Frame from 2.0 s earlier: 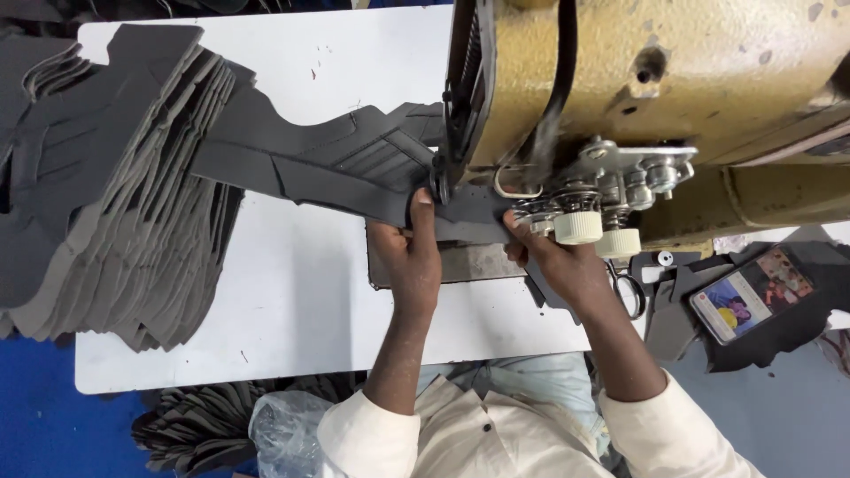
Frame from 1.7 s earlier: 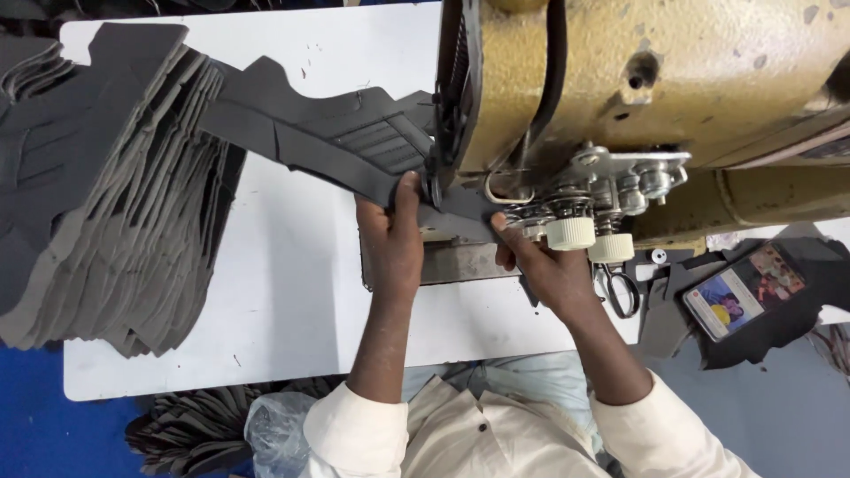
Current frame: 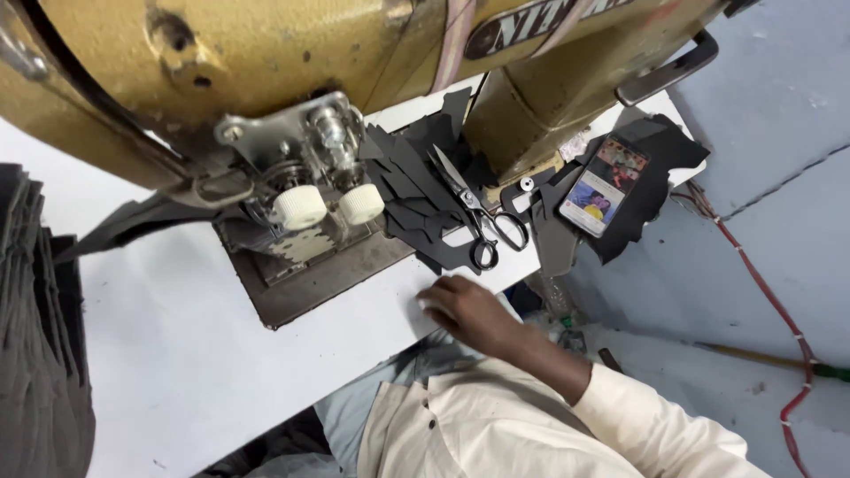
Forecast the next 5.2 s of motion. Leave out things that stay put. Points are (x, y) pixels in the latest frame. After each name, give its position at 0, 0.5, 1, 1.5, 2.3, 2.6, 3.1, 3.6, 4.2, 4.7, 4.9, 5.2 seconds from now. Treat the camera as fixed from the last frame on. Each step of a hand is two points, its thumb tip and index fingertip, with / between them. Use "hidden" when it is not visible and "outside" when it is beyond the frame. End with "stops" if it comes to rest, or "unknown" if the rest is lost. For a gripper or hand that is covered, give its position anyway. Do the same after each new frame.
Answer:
dark grey shoe upper: hidden (317, 371) (302, 399) (302, 379) (285, 384) (281, 396) (276, 404) (276, 404) (271, 417) (277, 405) stops
small ribbed black overlay panel: hidden hidden hidden (429, 264) (239, 438) (230, 447) (229, 446) (229, 447) (228, 450) (230, 442) stops
right hand: (427, 318)/(420, 301) (362, 384)/(373, 382) (428, 285)/(426, 268) (451, 309)/(456, 283) (288, 454)/(276, 440) (277, 473)/(264, 455) (296, 429)/(299, 416) (294, 444)/(297, 430) (309, 387)/(303, 380) (289, 443)/(295, 425) stops

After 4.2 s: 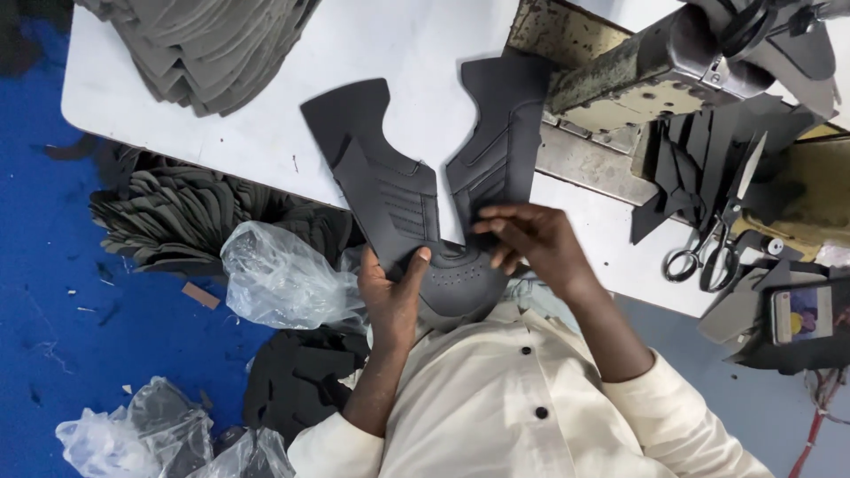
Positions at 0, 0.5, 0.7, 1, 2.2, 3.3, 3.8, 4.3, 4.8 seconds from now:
dark grey shoe upper: (445, 212) (454, 208) (456, 205) (460, 206) (522, 208) (639, 201) (656, 197) (642, 203) (637, 204)
small ribbed black overlay panel: (390, 202) (391, 197) (396, 198) (395, 197) (495, 247) (654, 206) (687, 165) (665, 165) (655, 160)
left hand: (424, 252)/(404, 232) (421, 250)/(402, 234) (395, 232)/(392, 227) (384, 223)/(383, 213) (476, 250)/(458, 196) (623, 185)/(617, 144) (646, 143)/(636, 101) (661, 117)/(652, 80) (662, 95)/(650, 59)
right hand: (498, 221)/(486, 211) (441, 246)/(444, 236) (442, 246)/(446, 237) (443, 246)/(447, 235) (517, 231)/(595, 165) (673, 166)/(683, 134) (709, 126)/(739, 69) (689, 133)/(705, 106) (668, 122)/(662, 120)

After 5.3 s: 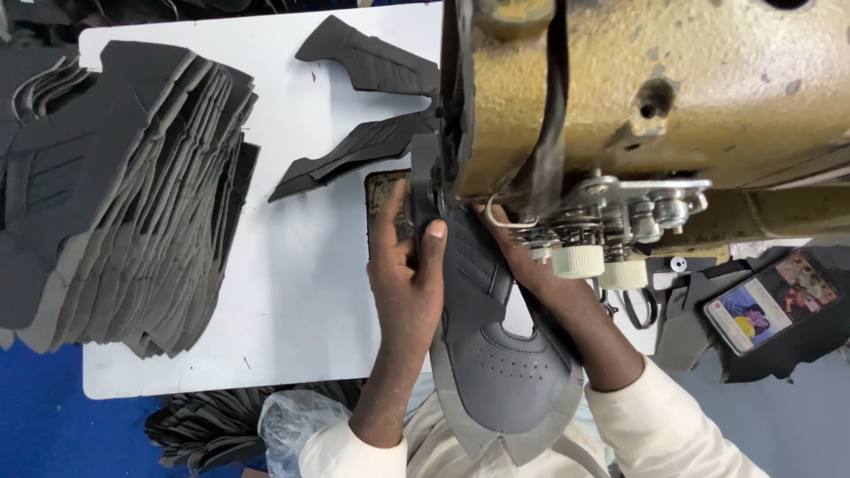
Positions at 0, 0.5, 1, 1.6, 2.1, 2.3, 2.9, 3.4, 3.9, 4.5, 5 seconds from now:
dark grey shoe upper: (381, 138) (381, 138) (381, 138) outside outside outside hidden hidden hidden hidden hidden
dark grey shoe upper: (491, 299) (493, 291) (490, 288) (490, 288) (490, 288) (490, 288) (490, 288) (506, 291) (504, 290) (482, 283) (486, 258)
small ribbed black overlay panel: (471, 266) (470, 260) (462, 245) (462, 245) (462, 245) (462, 245) (462, 245) (469, 249) (480, 244) (475, 242) (473, 226)
black-handled scissors: (622, 292) (622, 292) (618, 295) (580, 267) (526, 219) (528, 211) (596, 268) (601, 277) (609, 289) stops
left hand: (435, 225)/(407, 187) (432, 219)/(408, 185) (405, 202)/(405, 181) (393, 24)/(407, 25) (388, 12)/(408, 25) (395, 18)/outside (374, 193)/(345, 155) (436, 261)/(425, 224) (450, 256)/(439, 223) (429, 256)/(412, 214) (432, 234)/(412, 202)
right hand: (497, 223)/(493, 195) (501, 220)/(511, 197) (614, 324)/(638, 281) (553, 284)/(594, 239) (511, 234)/(568, 219) (527, 217)/(556, 191) (596, 302)/(616, 270) (591, 285)/(559, 279) (543, 276)/(576, 222) (495, 293)/(503, 266) (498, 263)/(504, 237)

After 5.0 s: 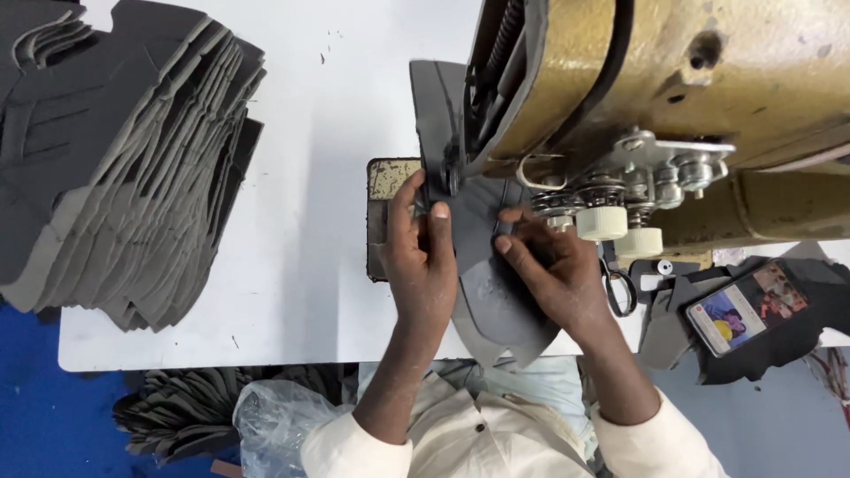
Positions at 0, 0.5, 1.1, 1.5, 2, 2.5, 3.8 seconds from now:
dark grey shoe upper: (491, 239) (485, 229) (471, 246) (450, 238) (436, 230) (432, 219) (472, 228)
small ribbed black overlay panel: (478, 210) (486, 196) (484, 212) (469, 208) (465, 195) (461, 186) hidden
left hand: (441, 208)/(422, 176) (435, 184)/(430, 159) (450, 209)/(430, 171) (433, 190)/(431, 165) (433, 170)/(431, 142) (438, 160)/(436, 127) (427, 122)/(437, 138)
right hand: (502, 246)/(510, 221) (499, 235)/(498, 223) (508, 253)/(496, 224) (484, 275)/(466, 230) (488, 269)/(459, 213) (491, 262)/(463, 206) (593, 295)/(577, 290)

